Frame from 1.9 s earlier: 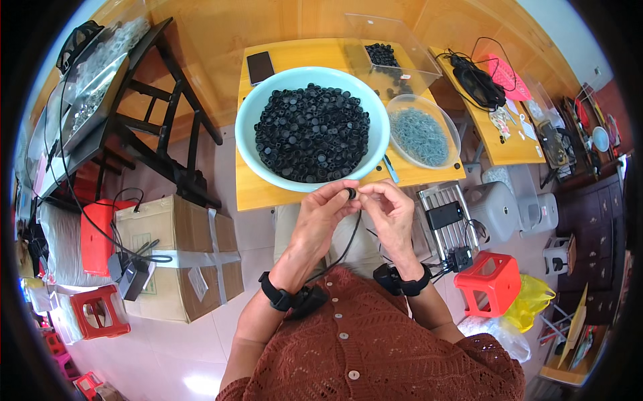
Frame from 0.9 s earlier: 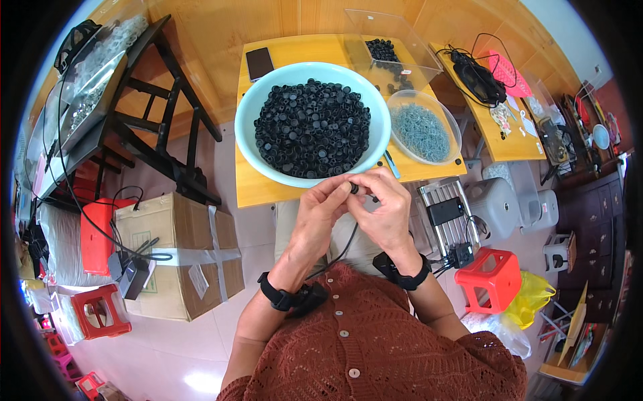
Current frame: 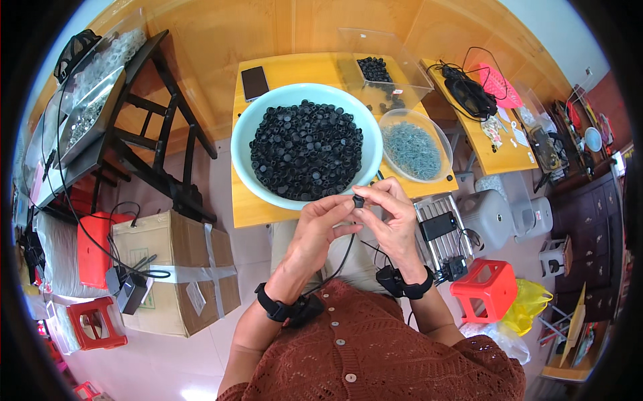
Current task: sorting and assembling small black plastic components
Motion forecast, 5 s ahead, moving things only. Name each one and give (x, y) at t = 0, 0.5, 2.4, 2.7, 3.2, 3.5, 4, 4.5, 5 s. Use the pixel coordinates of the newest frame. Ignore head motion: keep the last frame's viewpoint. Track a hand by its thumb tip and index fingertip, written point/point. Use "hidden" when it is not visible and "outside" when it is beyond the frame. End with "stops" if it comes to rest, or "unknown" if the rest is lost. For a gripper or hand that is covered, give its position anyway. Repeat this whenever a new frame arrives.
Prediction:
small black plastic cord stopper: (359, 202) (358, 196) (393, 104) (393, 109) (372, 111) (332, 164) (332, 182) (349, 161) hidden
left hand: (347, 201)/(357, 201) (346, 198)/(357, 200) (315, 196)/(314, 187) (315, 195)/(314, 188) (314, 188)/(311, 178) (313, 166)/(330, 166) (320, 183)/(333, 180) (323, 177)/(334, 172) (297, 189)/(298, 178)
right hand: (357, 212)/(356, 188) (356, 204)/(358, 183) (392, 108)/(396, 94) (389, 118)/(394, 101) (370, 123)/(372, 102) (336, 171)/(330, 149) (331, 190)/(328, 170) (353, 164)/(351, 146) (363, 117)/(361, 108)

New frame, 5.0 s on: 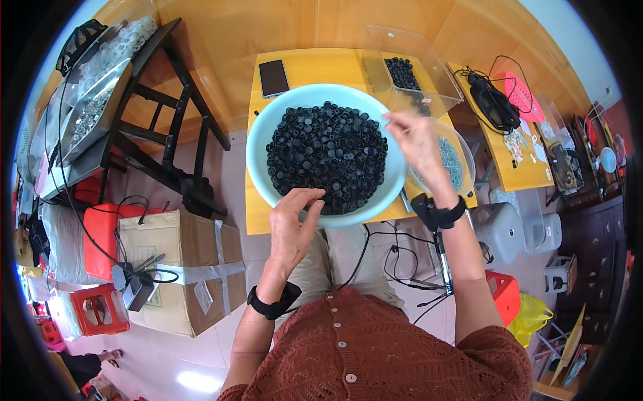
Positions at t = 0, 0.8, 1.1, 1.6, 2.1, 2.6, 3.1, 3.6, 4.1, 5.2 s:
small black plastic plunger: hidden hidden hidden hidden hidden (334, 181) (338, 181) (351, 187) (358, 208) (364, 232)
tiny metal spring: hidden hidden hidden hidden hidden hidden hidden (401, 183) (365, 205) hidden
right hand: (392, 128)/(391, 117) (364, 159)/(360, 154) (357, 158)/(354, 156) (355, 157)/(350, 154) (347, 177)/(344, 167) (428, 166)/(427, 158) (432, 162)/(429, 158) (406, 185)/(399, 178) (366, 215)/(372, 201) (374, 239)/(376, 229)

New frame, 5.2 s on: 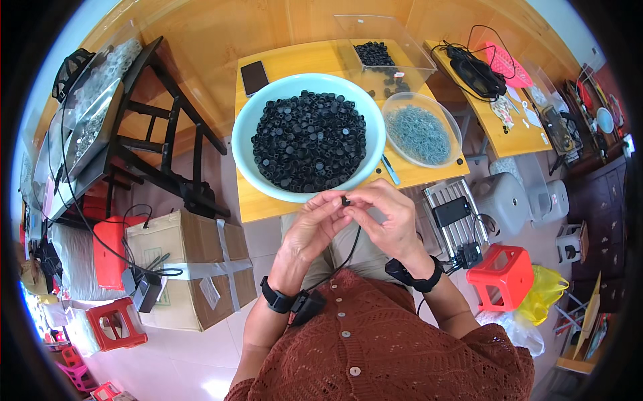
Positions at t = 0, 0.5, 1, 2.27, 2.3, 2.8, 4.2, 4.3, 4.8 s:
small black plastic plunger: (345, 202) (349, 201) (367, 198) (366, 196) (365, 196) (371, 193) (386, 184) (386, 185) (381, 186)
round black plastic housing cap: hidden hidden hidden (331, 187) (330, 186) (337, 192) (381, 181) stops
left hand: (335, 200)/(343, 192) (340, 200)/(346, 192) (324, 173)/(324, 164) (332, 194)/(329, 178) (332, 194)/(330, 179) (339, 197)/(345, 176) (371, 183)/(382, 169) stops
right hand: (354, 206)/(353, 196) (352, 209)/(357, 195) (363, 206)/(377, 191) (364, 203)/(375, 189) (363, 203)/(374, 189) (373, 201)/(373, 186) (395, 191)/(396, 179) (394, 192)/(394, 179) (390, 193)/(390, 181)

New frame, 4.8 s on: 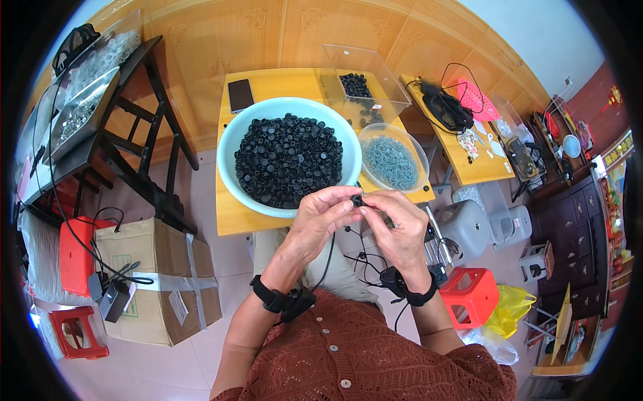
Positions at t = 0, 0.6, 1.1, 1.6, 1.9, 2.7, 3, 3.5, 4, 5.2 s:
round black plastic housing cap: (357, 200) (353, 202) (356, 206) (355, 207) (355, 207) (355, 208) (354, 209) (348, 211) hidden (341, 233)
left hand: (350, 203)/(358, 191) (346, 206)/(353, 193) (351, 213)/(355, 196) (351, 213)/(356, 196) (350, 214)/(353, 197) (349, 216)/(354, 199) (349, 217)/(354, 201) (348, 217)/(350, 204) (345, 215)/(349, 209) (335, 233)/(341, 219)
right hand: (368, 209)/(369, 198) (363, 211)/(366, 201) (365, 217)/(369, 209) (363, 217)/(367, 210) (362, 218)/(366, 211) (361, 219)/(364, 213) (361, 220)/(364, 214) (356, 218)/(361, 208) (348, 222)/(353, 204) (342, 237)/(341, 229)

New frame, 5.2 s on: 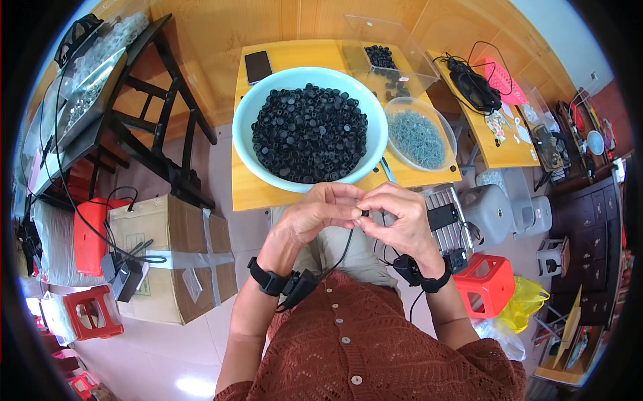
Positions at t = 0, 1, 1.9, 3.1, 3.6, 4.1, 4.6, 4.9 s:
round black plastic housing cap: (365, 213) (355, 197) (355, 197) (359, 193) (363, 188) (367, 190) stops
left hand: (358, 213)/(365, 196) (351, 194)/(357, 181) (349, 194)/(355, 179) (353, 188)/(358, 180) (349, 185)/(360, 177) (355, 191)/(360, 180) stops
right hand: (365, 217)/(365, 208) (359, 203)/(361, 171) (357, 203)/(359, 179) (360, 200)/(366, 177) (364, 198)/(372, 180) (371, 198)/(376, 180) (370, 195)/(374, 183) (373, 192)/(378, 185)

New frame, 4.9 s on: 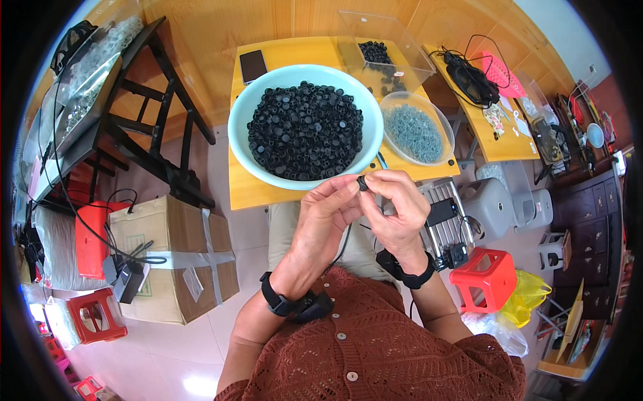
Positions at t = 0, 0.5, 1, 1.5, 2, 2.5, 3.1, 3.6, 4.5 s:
round black plastic housing cap: (363, 183) (367, 183) (360, 179) (356, 179) (354, 182) (350, 184) (349, 183) (349, 185) hidden
left hand: (351, 185)/(357, 177) (363, 198)/(358, 179) (362, 193)/(354, 177) (357, 190)/(350, 178) (339, 179)/(353, 180) (339, 181)/(357, 184) (335, 180)/(357, 181) (337, 181)/(356, 182) (297, 162)/(298, 151)
right hand: (366, 188)/(371, 180) (367, 191)/(371, 174) (373, 188)/(368, 171) (364, 189)/(363, 171) (359, 186)/(358, 168) (356, 189)/(354, 174) (354, 190)/(352, 171) (352, 191)/(353, 172) (395, 84)/(395, 70)

